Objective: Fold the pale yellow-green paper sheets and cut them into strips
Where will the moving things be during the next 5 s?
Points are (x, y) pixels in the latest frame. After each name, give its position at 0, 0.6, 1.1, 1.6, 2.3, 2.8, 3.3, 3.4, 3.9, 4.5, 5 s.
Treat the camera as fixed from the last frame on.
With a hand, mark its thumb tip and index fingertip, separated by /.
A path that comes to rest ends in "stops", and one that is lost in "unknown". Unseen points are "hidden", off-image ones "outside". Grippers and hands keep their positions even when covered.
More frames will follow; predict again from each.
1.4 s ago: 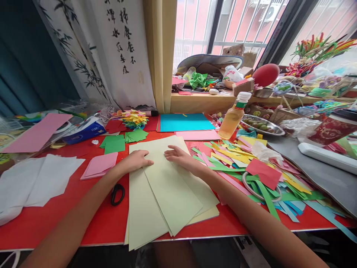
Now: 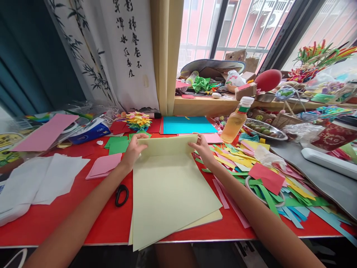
bunch of wide pale yellow-green paper strips: (167, 145) (168, 145) (168, 144) (168, 145) (151, 130) (89, 173) stops
left hand: (148, 144)/(147, 135) (149, 146)/(149, 138) (150, 148)/(150, 140) (150, 149)/(151, 141) (125, 129)/(125, 127) (99, 136)/(96, 144) (118, 151)/(121, 146) (136, 183)/(141, 168) (146, 244)/(158, 214) (145, 239)/(156, 216) (145, 241)/(155, 213)
right hand: (191, 142)/(192, 133) (192, 143)/(189, 138) (191, 145)/(188, 138) (191, 147)/(188, 139) (187, 144)/(184, 142) unknown

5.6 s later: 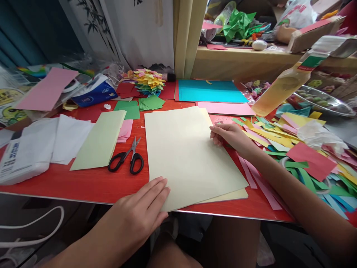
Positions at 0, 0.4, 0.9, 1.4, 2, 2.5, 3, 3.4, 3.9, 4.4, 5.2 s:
large pale yellow-green paper sheet: (187, 153) (186, 153) (187, 149) (189, 146) (193, 154) (192, 143) (186, 135) (188, 131) (190, 133) stops
left hand: (164, 208)/(170, 189) (159, 210)/(168, 192) (154, 184)/(160, 194) (155, 146)/(165, 147) (199, 142)/(206, 148) (202, 124)/(205, 125) (182, 126)/(183, 128) (182, 124)/(185, 128) (181, 124)/(189, 127) stops
right hand: (210, 127)/(212, 138) (210, 129)/(211, 141) (212, 129)/(211, 138) (203, 144)/(200, 126) (217, 127)/(210, 114) (201, 178)/(192, 154) (202, 172)/(186, 156) (205, 174)/(190, 162) unknown

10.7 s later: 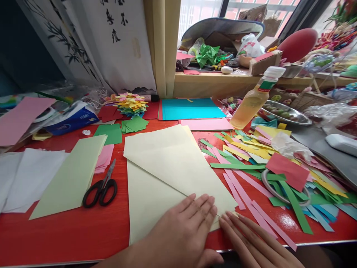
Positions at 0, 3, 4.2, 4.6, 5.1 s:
large pale yellow-green paper sheet: (174, 164) (147, 148) (160, 163) (146, 159) (144, 168)
black-handled scissors: (104, 186) (177, 169) (198, 146) (201, 144) (206, 142)
left hand: (222, 259)/(221, 211) (190, 195)/(178, 155) (146, 157)/(151, 166) (135, 160)/(135, 143) (130, 164)/(126, 170)
right hand: (248, 258)/(225, 227) (168, 179)/(156, 158) (195, 152)/(190, 140) (197, 152)/(193, 138) (205, 145)/(200, 138)

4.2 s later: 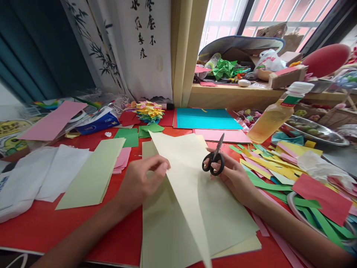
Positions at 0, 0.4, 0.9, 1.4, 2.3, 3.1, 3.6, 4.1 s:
large pale yellow-green paper sheet: (181, 171) (162, 165) (160, 173) (178, 163) (167, 115) (186, 98) (186, 97) (181, 106)
black-handled scissors: (215, 157) (218, 156) (224, 154) (228, 156) (214, 189) (219, 193) (216, 192) (214, 193)
left hand: (166, 163)/(168, 173) (152, 164)/(152, 148) (146, 168)/(142, 173) (147, 157)/(144, 163) (123, 135)/(127, 140) (124, 140)/(129, 145) stops
right hand: (213, 163)/(207, 150) (215, 163)/(211, 149) (225, 157)/(218, 149) (228, 156)/(222, 154) (207, 195)/(195, 183) (217, 203)/(195, 182) (211, 197)/(195, 185) (208, 202)/(197, 189)

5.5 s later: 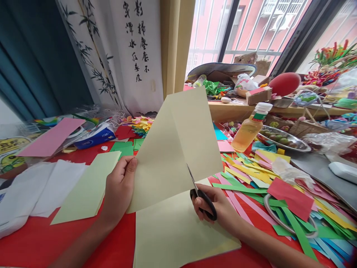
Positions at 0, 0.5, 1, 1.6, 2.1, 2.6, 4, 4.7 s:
large pale yellow-green paper sheet: (176, 149) (178, 154) (185, 153) (185, 160) (187, 162) (188, 165) (185, 187) (178, 195)
black-handled scissors: (199, 194) (204, 193) (207, 187) (209, 189) (211, 190) (213, 188) (210, 191) (202, 197)
left hand: (136, 161)/(139, 165) (142, 161)/(143, 168) (150, 156)/(152, 162) (149, 163)/(151, 163) (149, 166)/(150, 170) (151, 168)/(152, 171) (179, 170)/(180, 163) (181, 169)/(180, 170)
right hand: (193, 198)/(199, 206) (194, 193)/(202, 203) (199, 185)/(207, 197) (199, 190)/(207, 199) (201, 193)/(208, 200) (201, 194)/(205, 196) (201, 196)/(199, 201) (193, 204)/(196, 211)

